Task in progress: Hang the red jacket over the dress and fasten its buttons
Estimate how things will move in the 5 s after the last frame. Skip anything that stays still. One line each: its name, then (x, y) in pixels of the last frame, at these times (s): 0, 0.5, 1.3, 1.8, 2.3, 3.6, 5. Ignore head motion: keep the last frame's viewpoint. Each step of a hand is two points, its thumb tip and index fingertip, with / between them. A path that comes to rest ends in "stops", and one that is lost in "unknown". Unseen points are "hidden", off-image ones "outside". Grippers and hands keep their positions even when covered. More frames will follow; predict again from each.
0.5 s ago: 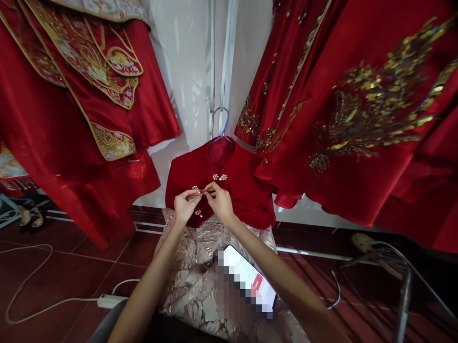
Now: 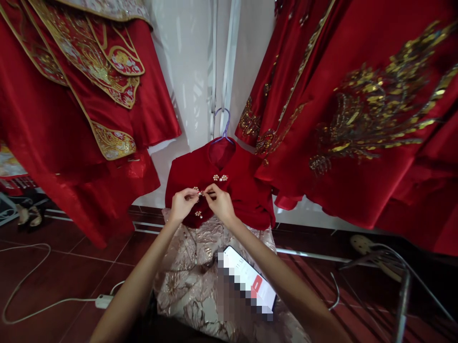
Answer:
left hand: (200, 197)/(199, 193) (199, 216)/(204, 215) (201, 221)/(202, 218) (205, 217)/(204, 216) (204, 219)/(205, 219) (204, 223)/(204, 222) (209, 218)/(206, 218)
right hand: (208, 195)/(205, 194) (236, 217)/(233, 215) (217, 221)/(216, 220) (213, 211)/(210, 208) (209, 214)/(206, 211) (213, 231)/(213, 216) (211, 228)/(213, 211)

